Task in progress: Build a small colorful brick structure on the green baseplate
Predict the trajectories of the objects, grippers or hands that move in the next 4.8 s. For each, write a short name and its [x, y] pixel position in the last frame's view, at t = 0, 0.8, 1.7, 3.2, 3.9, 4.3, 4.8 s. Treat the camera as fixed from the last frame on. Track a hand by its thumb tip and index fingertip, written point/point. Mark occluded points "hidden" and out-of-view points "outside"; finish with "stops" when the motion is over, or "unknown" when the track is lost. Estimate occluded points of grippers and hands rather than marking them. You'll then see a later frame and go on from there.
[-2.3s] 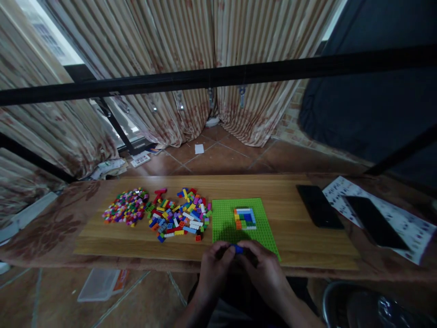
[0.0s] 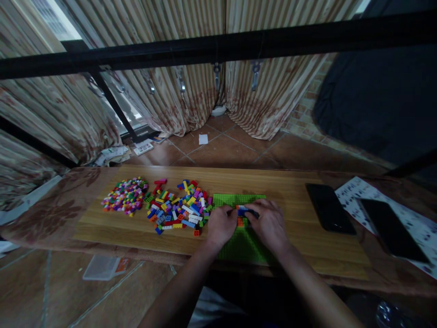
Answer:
left hand: [235, 211]/[237, 219] [235, 210]/[237, 213] [202, 253]/[209, 251] [233, 217]/[234, 220] [237, 213]/[241, 214] stops
right hand: [247, 212]/[244, 209] [246, 211]/[243, 207] [206, 208]/[206, 206] [255, 227]/[251, 223] [252, 216]/[247, 214] [249, 216]/[245, 216] [247, 216]/[243, 219]

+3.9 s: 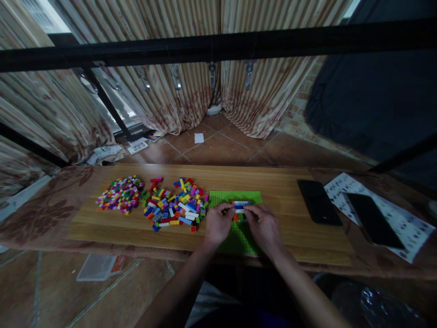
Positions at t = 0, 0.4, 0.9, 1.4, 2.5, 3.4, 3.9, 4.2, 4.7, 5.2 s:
left hand: [233, 208]/[237, 209] [231, 209]/[235, 210] [231, 210]/[236, 209] [232, 210]/[234, 208] [232, 210]/[233, 208] [233, 211]/[232, 208] [232, 210]/[231, 206] [233, 211]/[230, 206] [233, 210]/[230, 206] [225, 210]/[227, 206]

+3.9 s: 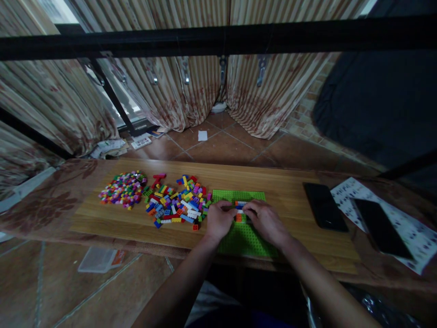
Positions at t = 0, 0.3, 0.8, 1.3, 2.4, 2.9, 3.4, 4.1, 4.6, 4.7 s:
left hand: [235, 211]/[234, 206] [236, 211]/[233, 206] [236, 210]/[233, 207] [228, 210]/[230, 206] [236, 211]/[237, 215] [236, 211]/[237, 214] [236, 210]/[236, 214] [252, 240]/[248, 216] [256, 239]/[248, 214] [255, 236]/[248, 212]
right hand: [245, 210]/[242, 214] [244, 211]/[240, 215] [244, 211]/[242, 217] [252, 208]/[249, 211] [245, 214]/[240, 217] [248, 208]/[249, 208] [247, 207]/[249, 209] [263, 223]/[257, 219] [267, 226]/[260, 220] [268, 227]/[261, 221]

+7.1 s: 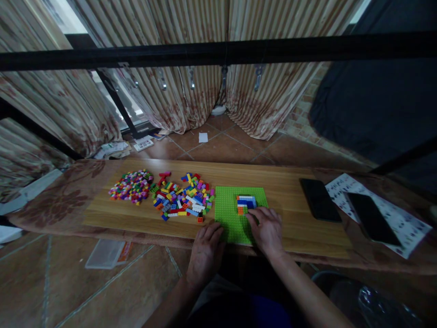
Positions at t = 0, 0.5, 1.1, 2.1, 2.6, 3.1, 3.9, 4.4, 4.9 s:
small lime green brick: hidden hidden hidden hidden hidden hidden [210, 199] [218, 230] [252, 220]
left hand: [220, 241]/[225, 230] [229, 237]/[233, 222] [243, 225]/[245, 213] [242, 224]/[245, 212] [217, 246]/[222, 233] [191, 239]/[195, 229] [188, 237]/[191, 227] [215, 230]/[219, 227] [250, 218]/[250, 221]
right hand: [248, 214]/[248, 214] [254, 216]/[250, 210] [254, 216]/[251, 201] [263, 216]/[258, 206] [248, 231]/[244, 223] [206, 225]/[203, 219] [213, 203]/[207, 199] [221, 233]/[216, 225] [254, 224]/[250, 218]

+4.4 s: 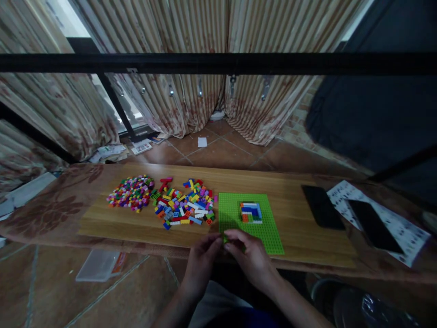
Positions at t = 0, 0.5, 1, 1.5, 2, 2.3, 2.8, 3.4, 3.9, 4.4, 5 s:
small lime green brick: [225, 240] [258, 228] [254, 210] stops
left hand: [222, 239]/[225, 236] [257, 227]/[257, 230] [240, 208]/[241, 206] [242, 209]/[245, 207] [242, 209]/[244, 207] [242, 210]/[245, 207] [242, 210]/[244, 208] [242, 210]/[244, 207] [259, 223]/[256, 209] [256, 222]/[254, 209] [245, 228]/[244, 213]
right hand: [228, 243]/[222, 234] [261, 233]/[257, 226] [256, 212]/[252, 207] [258, 211]/[253, 207] [259, 209]/[255, 209] [258, 211]/[254, 212] [259, 211]/[256, 214] [258, 211]/[255, 211] [262, 207]/[261, 205] [257, 207]/[257, 206] [272, 208]/[268, 210]

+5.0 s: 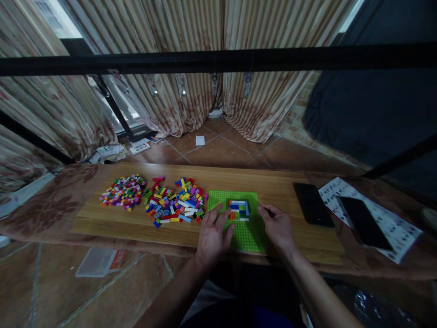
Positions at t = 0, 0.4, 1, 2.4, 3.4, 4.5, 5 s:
small light blue brick: hidden hidden hidden hidden [218, 228] [242, 211] [243, 211]
left hand: [231, 226]/[231, 212] [198, 248]/[203, 235] [170, 239]/[174, 229] [150, 219]/[153, 216] [209, 234]/[212, 223] [228, 212]/[229, 206] [231, 210]/[233, 206]
right hand: [259, 207]/[256, 208] [217, 227]/[214, 224] [200, 219]/[198, 217] [160, 214]/[159, 214] [220, 227]/[218, 223] [246, 215]/[242, 208] [245, 214]/[242, 208]

